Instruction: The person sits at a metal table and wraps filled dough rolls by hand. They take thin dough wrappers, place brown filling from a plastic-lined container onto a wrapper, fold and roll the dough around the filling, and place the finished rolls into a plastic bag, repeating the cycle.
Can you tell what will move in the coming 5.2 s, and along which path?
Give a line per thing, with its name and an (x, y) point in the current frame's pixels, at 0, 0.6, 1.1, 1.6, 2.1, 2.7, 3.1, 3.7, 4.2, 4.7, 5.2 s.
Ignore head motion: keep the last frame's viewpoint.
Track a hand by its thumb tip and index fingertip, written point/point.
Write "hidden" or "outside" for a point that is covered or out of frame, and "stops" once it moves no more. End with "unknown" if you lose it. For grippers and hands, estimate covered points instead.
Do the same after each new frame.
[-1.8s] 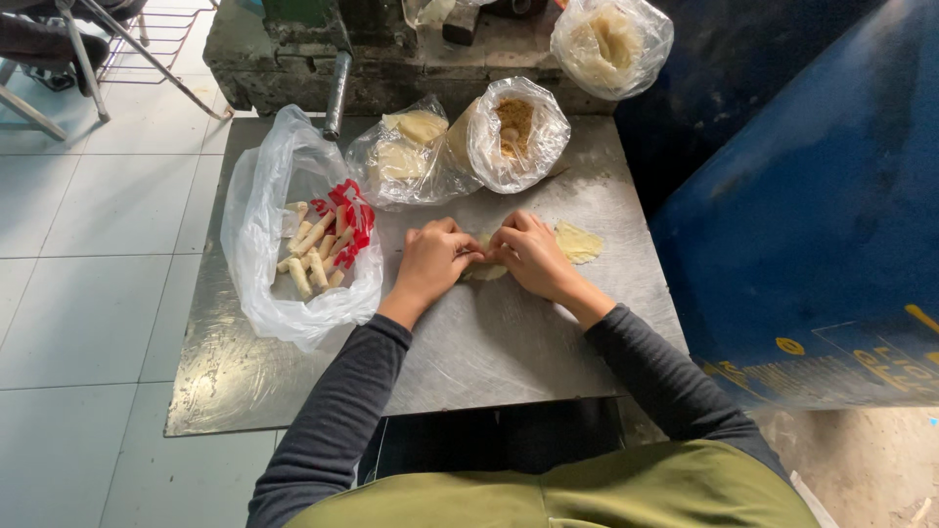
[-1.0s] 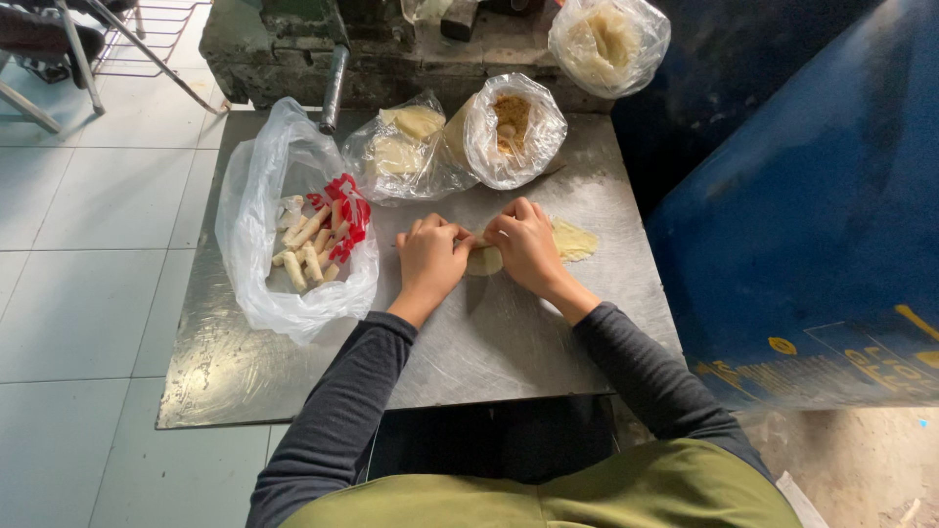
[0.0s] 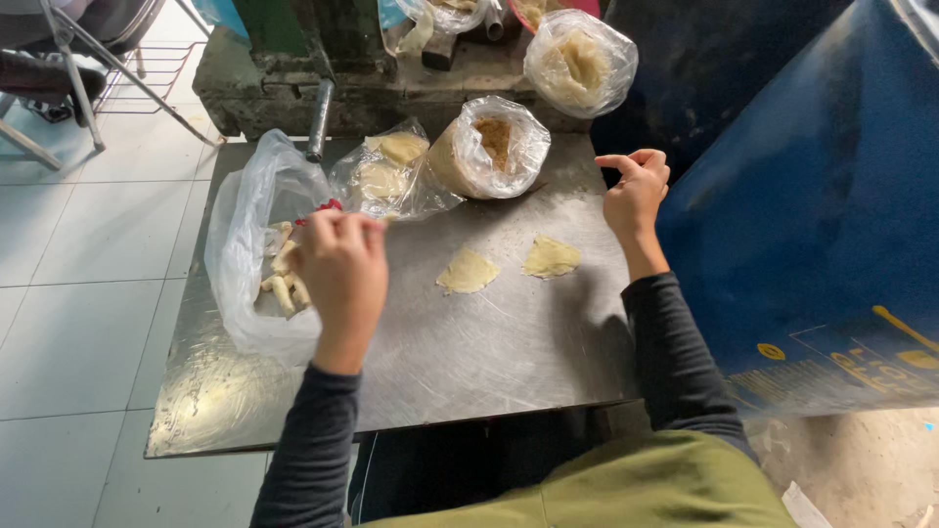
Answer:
small clear plastic spoon: hidden hidden hidden hidden hidden (513, 158) (498, 145) (534, 143) (506, 259) (505, 279) (505, 146)
left hand: (378, 227)/(367, 234) (422, 273)/(416, 260) (457, 286)/(446, 282) (460, 280)/(444, 276) (460, 282)/(446, 278) (461, 280)/(451, 276) (460, 279)/(450, 279) (460, 273)/(450, 262) (457, 271)/(446, 261) (452, 265)/(453, 260) (474, 271)/(467, 264)
right hand: (620, 186)/(598, 161) (607, 186)/(583, 169) (509, 277)/(471, 253) (559, 179)/(556, 163) (517, 168)/(513, 138) (515, 194)/(507, 171) (499, 135)/(499, 133) (575, 127)/(564, 135) (532, 241)/(521, 247) (542, 284)/(528, 278) (515, 165)/(514, 130)

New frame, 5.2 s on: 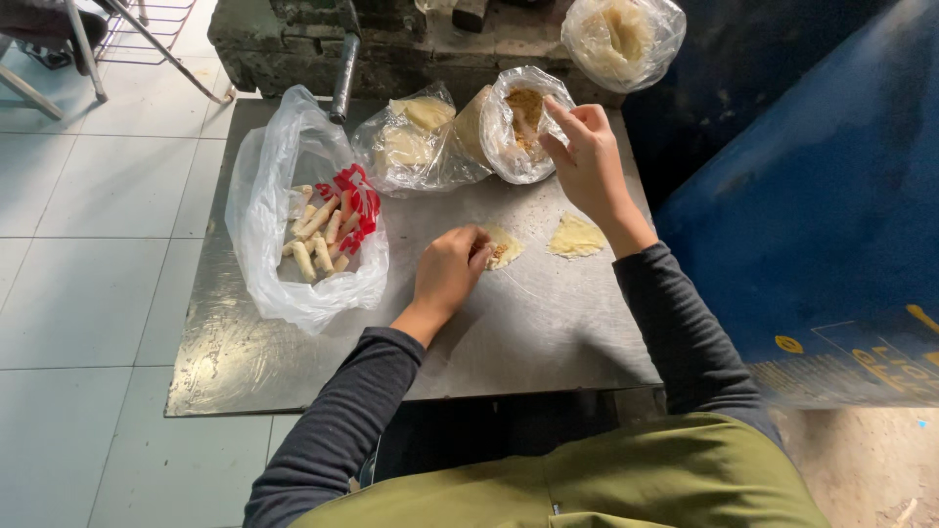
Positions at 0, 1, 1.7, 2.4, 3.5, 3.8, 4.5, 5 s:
thin dough wrapper: (500, 246) (492, 245) (487, 241) (486, 239) (486, 228) (479, 230) hidden hidden
thin dough wrapper: (575, 238) (575, 238) (575, 238) (575, 238) (575, 238) (575, 238) (566, 231) (597, 212)
left hand: (490, 247)/(483, 239) (482, 259)/(484, 259) (472, 242)/(475, 241) (482, 242)/(478, 236) (479, 217)/(468, 207) (493, 234)/(485, 225) (341, 221)/(291, 208) (558, 233)/(544, 226)
right hand: (540, 138)/(543, 101) (508, 255)/(498, 246) (497, 241)/(497, 236) (497, 238)/(499, 232) (495, 219)/(501, 212) (547, 234)/(551, 221) (570, 237)/(570, 234) (608, 190)/(605, 190)

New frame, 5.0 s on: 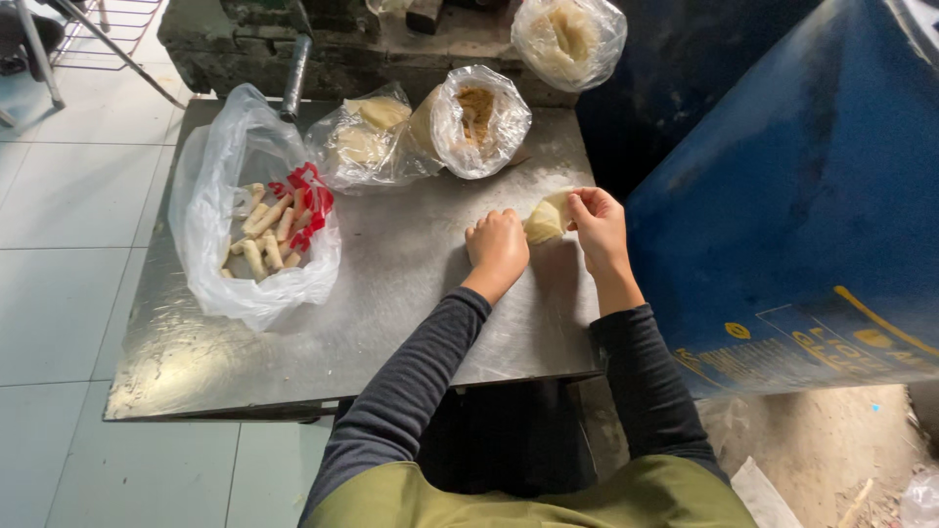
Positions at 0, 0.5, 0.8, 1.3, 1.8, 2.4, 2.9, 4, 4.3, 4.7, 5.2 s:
thin dough wrapper: (540, 227) (473, 242) (476, 250) (483, 252) (483, 253) (480, 251) (480, 250) (486, 253) (484, 254) (479, 250) (476, 244)
thin dough wrapper: (556, 210) (544, 229) stops
small clear plastic spoon: hidden hidden hidden (486, 109) (495, 110) (520, 119) (505, 242) (501, 117) hidden hidden hidden
left hand: (524, 233)/(511, 226) (455, 243)/(447, 236) (453, 246)/(449, 247) (462, 248)/(456, 250) (460, 250)/(452, 248) (452, 249)/(448, 244) (452, 252)/(449, 243) (472, 250)/(467, 248) (468, 255)/(468, 256) (475, 262)/(464, 258) (472, 255)/(462, 251)
right hand: (570, 189)/(567, 189) (549, 216)/(548, 211) (526, 190)/(531, 177) (486, 131)/(486, 122) (507, 84)/(508, 88) (566, 99)/(554, 105) (543, 225)/(534, 226) (522, 129)/(523, 111) (506, 245)/(514, 233) (493, 259)/(496, 247) (483, 256)/(477, 253)

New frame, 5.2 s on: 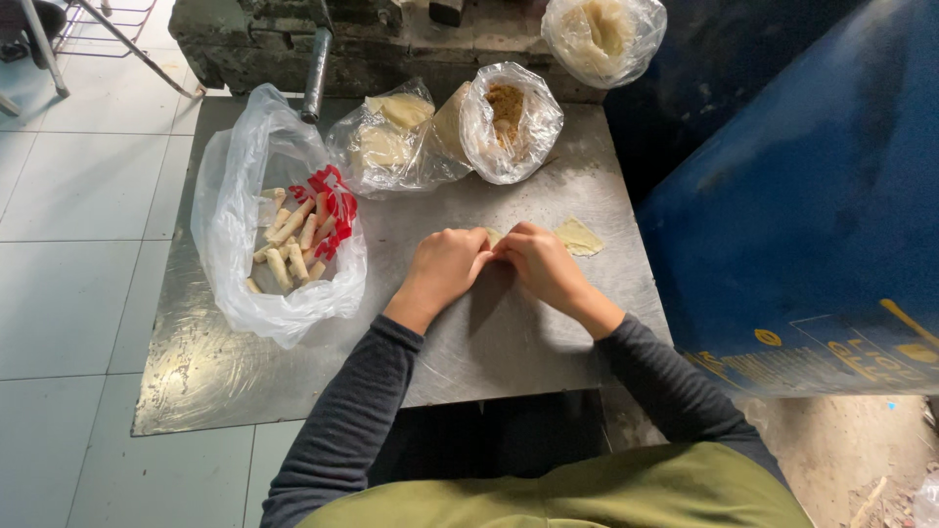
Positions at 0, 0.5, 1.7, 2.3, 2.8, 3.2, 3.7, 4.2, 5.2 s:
thin dough wrapper: (493, 242) (486, 245) (486, 237) (486, 220) (420, 177) (361, 207) (285, 245) stops
thin dough wrapper: (578, 238) (578, 238) (578, 238) (578, 238) (552, 238) (489, 256) (493, 253) (484, 256) (483, 259)
left hand: (490, 254)/(480, 249) (477, 260)/(474, 252) (480, 238)/(476, 232) (476, 202)/(464, 200) (422, 179)/(406, 189) (344, 202)/(323, 197) (480, 263)/(469, 257) (464, 253)/(459, 244) (468, 260)/(456, 246)
right hand: (502, 255)/(495, 252) (496, 249)/(498, 245) (497, 238)/(498, 233) (493, 205)/(501, 200) (560, 226)/(562, 227) (500, 235)/(497, 229) (517, 168)/(505, 142) (634, 161)/(605, 135) (530, 265)/(481, 253)

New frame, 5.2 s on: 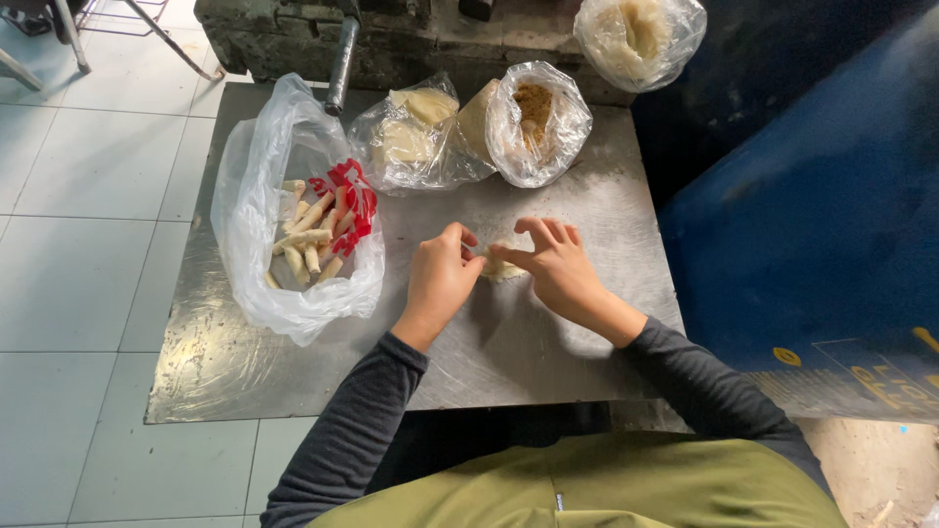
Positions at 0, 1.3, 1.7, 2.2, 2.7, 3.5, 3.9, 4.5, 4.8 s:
small clear plastic spoon: hidden (556, 120) (564, 186) (514, 259) (562, 225) hidden hidden hidden hidden
left hand: (482, 259)/(471, 244) (479, 257)/(474, 241) (481, 258)/(473, 241) (478, 253)/(467, 237) (483, 255)/(477, 242) (492, 258)/(488, 246) (493, 256)/(490, 246) (493, 253)/(492, 245) (494, 274)/(492, 255)
right hand: (545, 268)/(496, 253) (575, 91)/(572, 97) (615, 173)/(605, 177) (545, 261)/(536, 257) (590, 243)/(586, 232) (530, 266)/(538, 258) (521, 256)/(525, 239) (512, 265)/(506, 253) (513, 269)/(497, 257)

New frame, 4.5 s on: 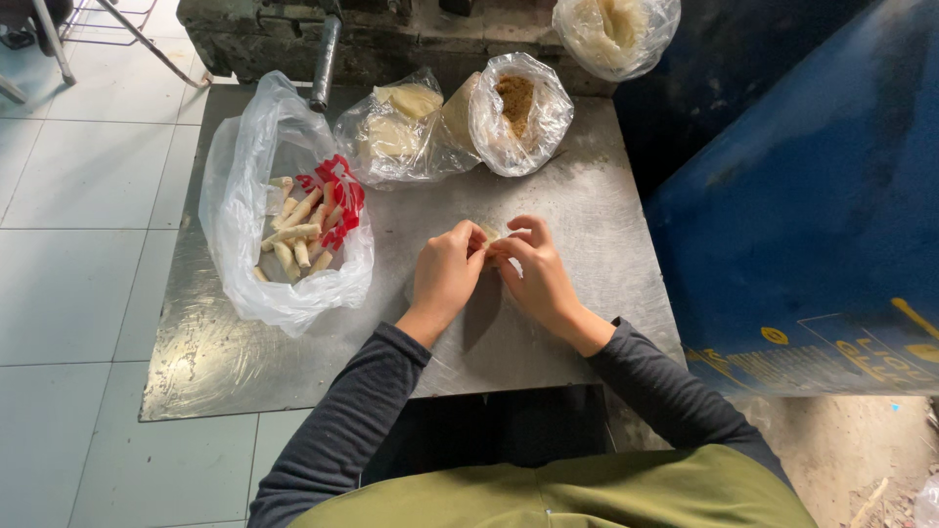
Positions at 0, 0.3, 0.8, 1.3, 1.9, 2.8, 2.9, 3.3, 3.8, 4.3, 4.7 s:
thin dough wrapper: (490, 241) (490, 244) (483, 234) (482, 237) (479, 238) (477, 230) (478, 236) (474, 230) (462, 203) hidden hidden
left hand: (484, 247)/(482, 239) (485, 267)/(482, 249) (478, 244)/(474, 239) (472, 245)/(469, 247) (475, 242)/(472, 238) (472, 230)/(466, 230) (469, 233)/(462, 233) (467, 215)/(460, 214) (473, 204)/(459, 205) (404, 183)/(384, 123) (416, 185)/(420, 185)
right hand: (503, 258)/(496, 246) (504, 262)/(488, 251) (491, 244)/(492, 237) (495, 248)/(493, 245) (489, 239)/(493, 233) (488, 228)/(490, 223) (489, 230)/(492, 226) (504, 236)/(481, 224) (526, 200)/(499, 179) (489, 207)/(477, 202) (439, 110)/(413, 70)

